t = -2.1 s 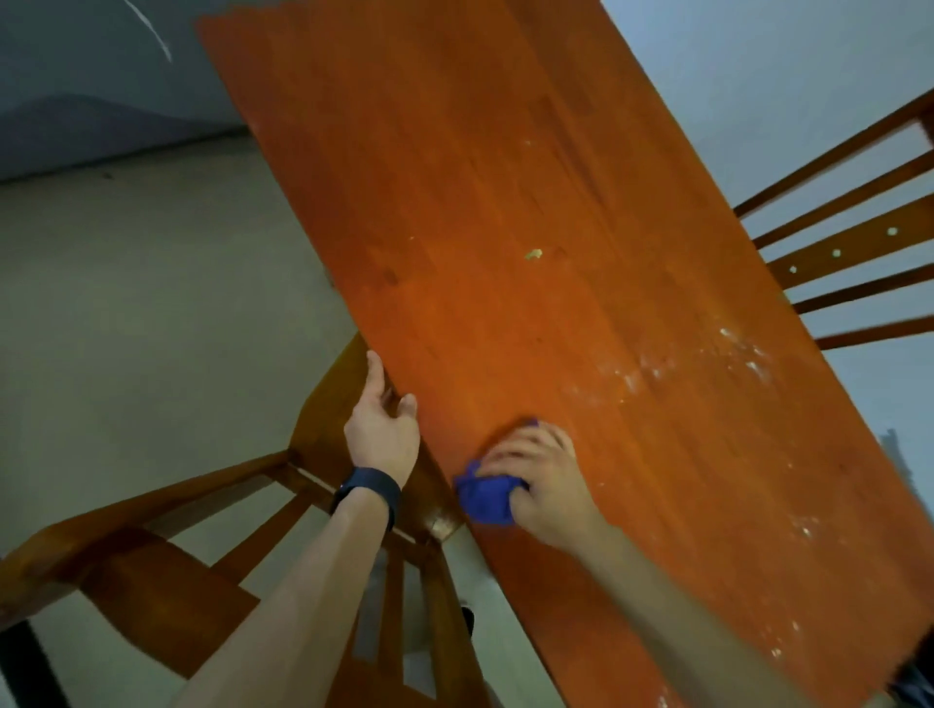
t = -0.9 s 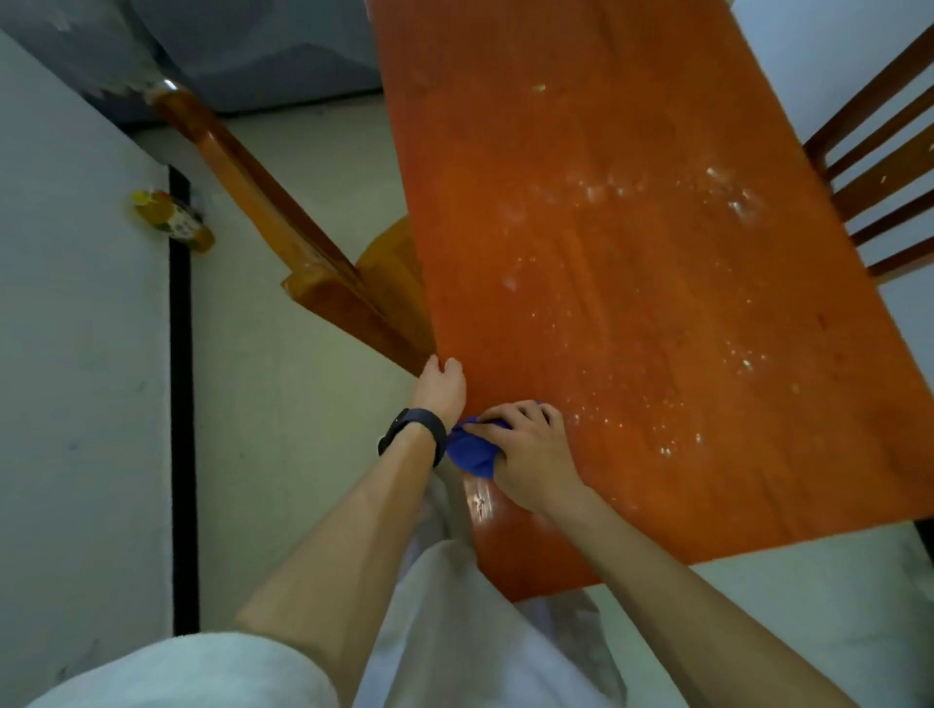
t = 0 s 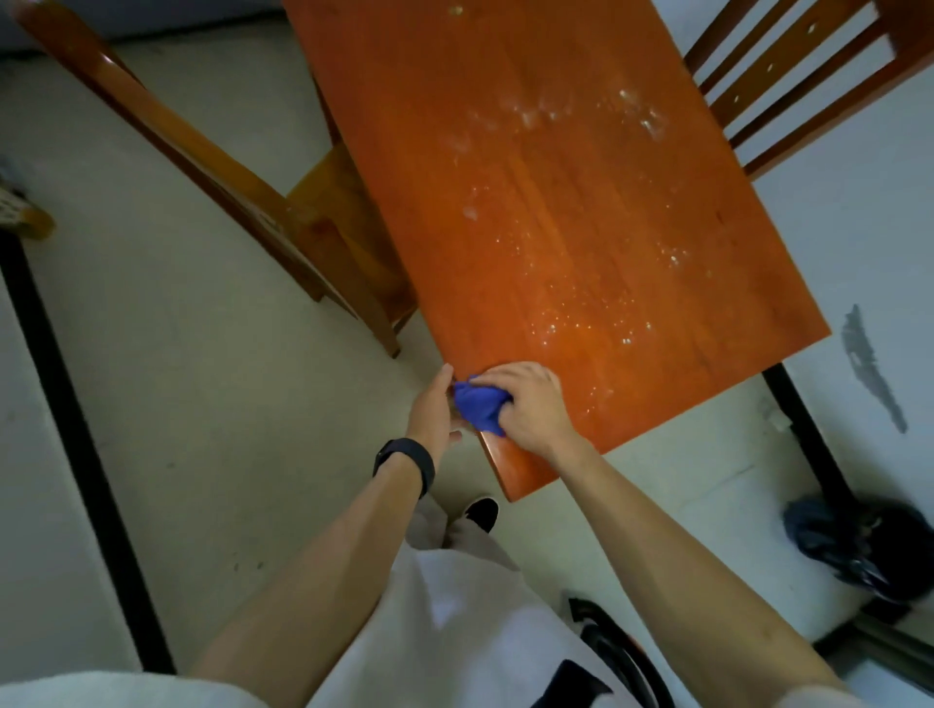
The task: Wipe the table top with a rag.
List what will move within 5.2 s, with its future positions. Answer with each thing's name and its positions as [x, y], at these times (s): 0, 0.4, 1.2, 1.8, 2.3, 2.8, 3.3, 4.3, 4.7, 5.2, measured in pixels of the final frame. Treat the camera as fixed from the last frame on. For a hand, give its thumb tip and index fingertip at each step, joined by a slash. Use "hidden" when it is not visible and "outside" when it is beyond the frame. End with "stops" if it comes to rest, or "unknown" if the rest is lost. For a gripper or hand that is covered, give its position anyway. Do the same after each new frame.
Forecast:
blue rag: [482, 404] [580, 433] [442, 109] [431, 147] [488, 220] [523, 270] [542, 314] [615, 465] [634, 479] [605, 424]
left hand: [449, 366]/[468, 374] [456, 356]/[480, 371] [470, 279]/[441, 248] [470, 283]/[440, 253] [472, 282]/[442, 251] [470, 282]/[440, 250] [489, 316]/[463, 286] [523, 400]/[492, 370] [522, 402]/[491, 371] [525, 403]/[491, 380]
right hand: [511, 407]/[473, 381] [608, 421]/[558, 418] [464, 103]/[425, 92] [455, 127]/[413, 131] [504, 197]/[467, 211] [539, 251]/[509, 266] [568, 299]/[526, 302] [632, 449]/[601, 446] [652, 467]/[621, 460] [628, 419]/[595, 410]

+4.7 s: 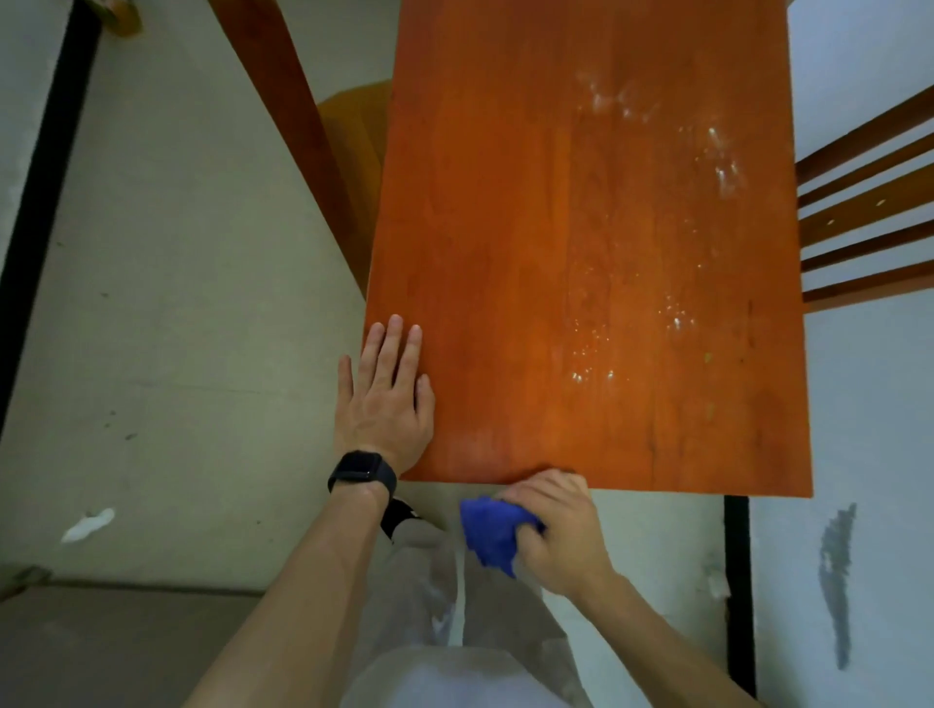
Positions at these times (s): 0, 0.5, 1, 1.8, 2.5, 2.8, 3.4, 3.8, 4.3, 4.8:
blue rag: [495, 530] [496, 450] [620, 134] [565, 80] [562, 203] [561, 164] [561, 297] [566, 311] [557, 360] [566, 391]
left hand: [422, 377]/[408, 327] [424, 381]/[406, 340] [531, 222]/[511, 177] [522, 223]/[500, 183] [524, 224]/[504, 180] [524, 223]/[503, 181] [499, 365]/[485, 319] stops
right hand: [523, 527]/[494, 502] [525, 457]/[494, 428] [634, 150]/[613, 133] [594, 65]/[562, 65] [588, 201]/[558, 189] [588, 152]/[556, 148] [588, 312]/[566, 285] [592, 327]/[569, 299] [580, 372]/[561, 346] [592, 408]/[573, 377]

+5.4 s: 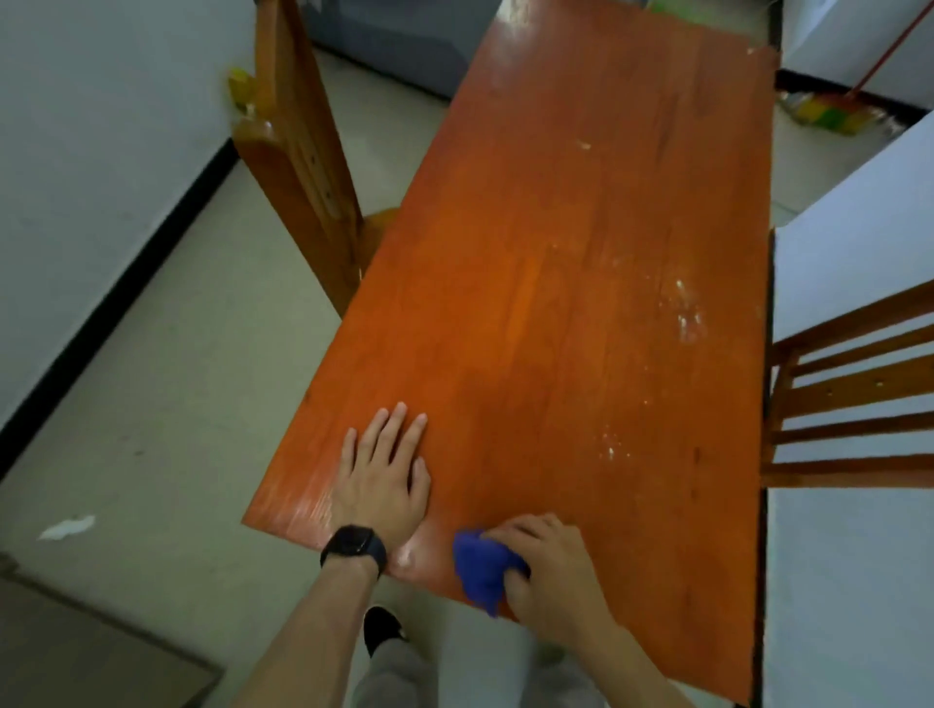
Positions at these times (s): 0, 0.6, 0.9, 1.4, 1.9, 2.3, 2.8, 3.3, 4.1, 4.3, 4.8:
blue rag: [485, 566] [689, 288] [631, 187] [588, 219] [619, 230] [652, 307] [709, 311] [688, 333] [626, 461] [560, 331] [570, 383]
left hand: [417, 461]/[417, 421] [557, 375]/[533, 344] [547, 374]/[526, 346] [543, 375]/[523, 343] [545, 374]/[522, 342] [547, 373]/[523, 343] [551, 373]/[525, 344] [553, 377]/[526, 348] [528, 515]/[495, 482] [529, 509]/[495, 482] [571, 567]/[532, 530]
right hand: [509, 573]/[481, 538] [692, 303]/[685, 273] [647, 207]/[637, 174] [613, 232]/[589, 205] [649, 236]/[619, 212] [677, 306]/[648, 289] [732, 311]/[705, 297] [708, 346]/[688, 322] [654, 448]/[612, 440] [591, 336]/[560, 311] [601, 390]/[569, 363]

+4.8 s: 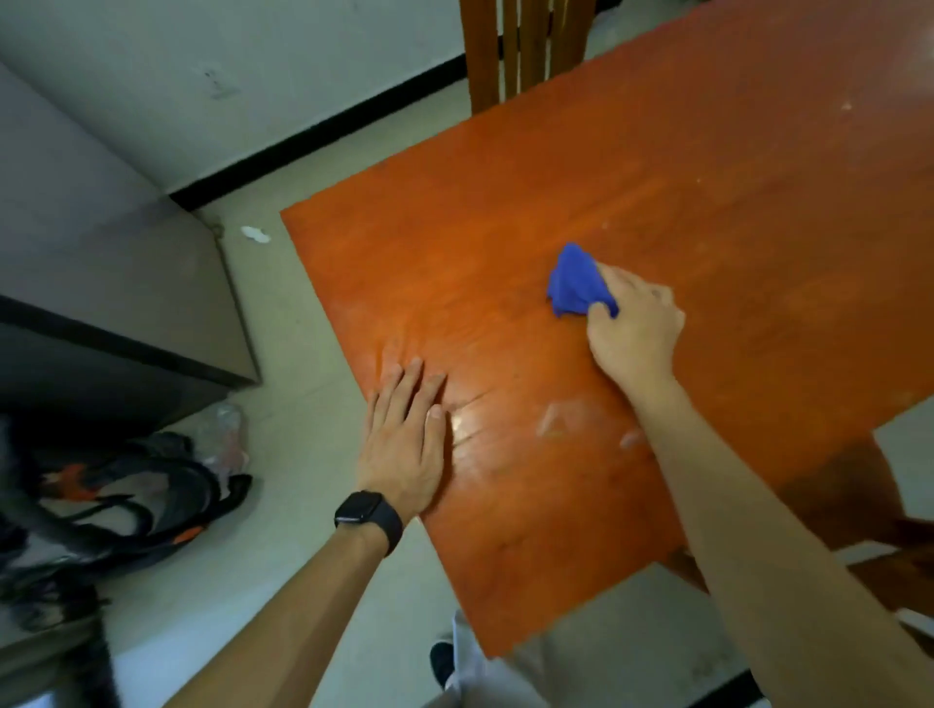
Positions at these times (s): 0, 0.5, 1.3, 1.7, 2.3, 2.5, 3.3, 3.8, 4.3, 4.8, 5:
blue rag: [578, 283] [638, 361] [500, 574] [495, 538] [472, 651] [445, 404] [473, 645] [481, 423] [561, 268] [387, 263] [325, 267]
left hand: [435, 404]/[440, 368] [447, 581]/[433, 511] [439, 573]/[439, 519] [444, 573]/[437, 516] [450, 674]/[462, 669] [443, 632]/[445, 601] [372, 614]/[436, 583] [355, 514]/[408, 495] [335, 423]/[377, 419] [286, 375]/[343, 374] [286, 383]/[346, 377]
right hand: [600, 307]/[594, 268] [655, 398]/[660, 352] [537, 568]/[509, 537] [539, 562]/[505, 529] [504, 658]/[468, 637] [473, 424]/[447, 384] [517, 647]/[465, 626] [527, 450]/[489, 406] [562, 289]/[572, 248] [399, 275]/[401, 245] [343, 291]/[337, 257]

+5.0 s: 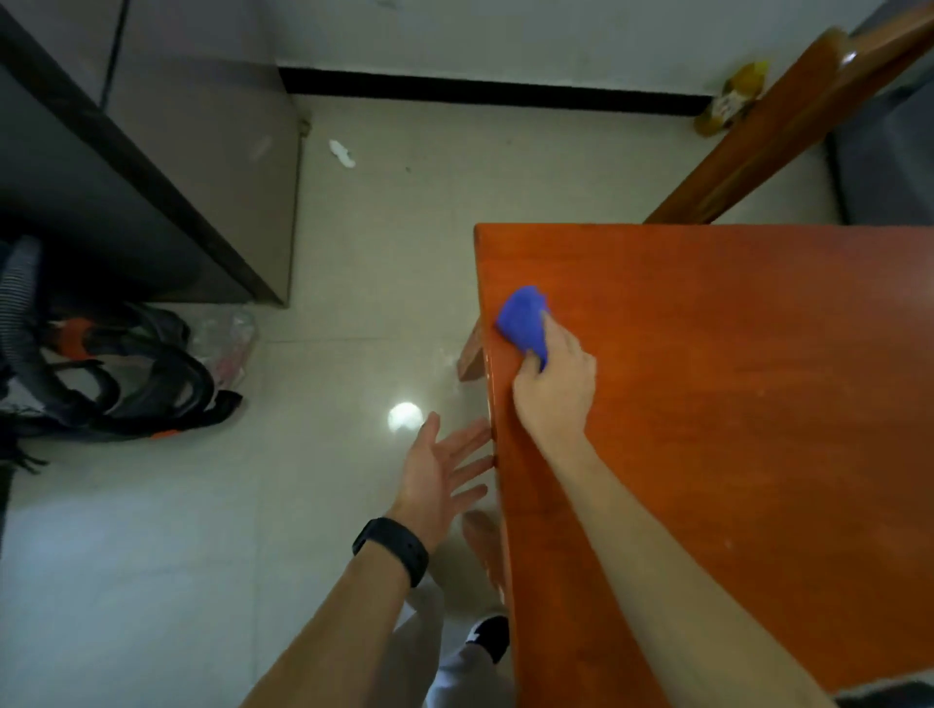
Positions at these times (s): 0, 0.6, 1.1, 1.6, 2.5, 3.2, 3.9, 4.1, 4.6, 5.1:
blue rag: [522, 321] [512, 258] [684, 373] [808, 520] outside [722, 508] outside [729, 637] [588, 677] outside
left hand: [441, 415]/[492, 431] [469, 372]/[499, 380] [584, 385]/[542, 376] [767, 463]/[744, 406] [769, 465]/[738, 406] [564, 615]/[540, 550] outside/[514, 689] outside/[523, 700] outside outside
right hand: [532, 355]/[538, 317] [537, 274]/[523, 238] [700, 398]/[683, 357] [839, 545]/[806, 505] outside [745, 561]/[731, 509] outside [739, 697]/[739, 637] outside/[600, 678] outside

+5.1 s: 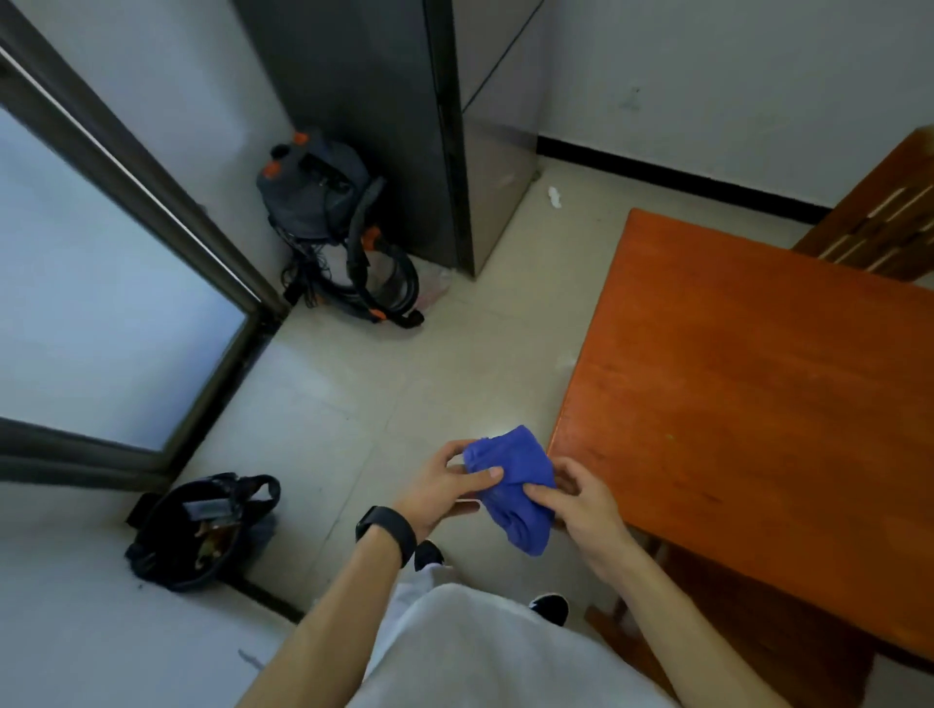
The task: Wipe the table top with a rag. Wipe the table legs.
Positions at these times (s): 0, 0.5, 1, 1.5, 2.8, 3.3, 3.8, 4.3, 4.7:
blue rag: [514, 482] [473, 371] [410, 286] [431, 242] [496, 438] [541, 470] [519, 480] [526, 481] [551, 469]
left hand: [506, 471]/[492, 450] [445, 352]/[452, 352] [408, 274]/[413, 252] [435, 222]/[433, 219] [517, 413]/[527, 417] [564, 455]/[575, 464] [555, 449]/[562, 459] [546, 444]/[559, 459] [555, 435]/[552, 452]
right hand: [525, 486]/[529, 468] [469, 356]/[489, 348] [404, 276]/[463, 245] [443, 228]/[463, 229] [499, 441]/[509, 450] [542, 471]/[551, 470] [518, 479]/[535, 477] [524, 487]/[540, 470] [549, 471]/[549, 457]

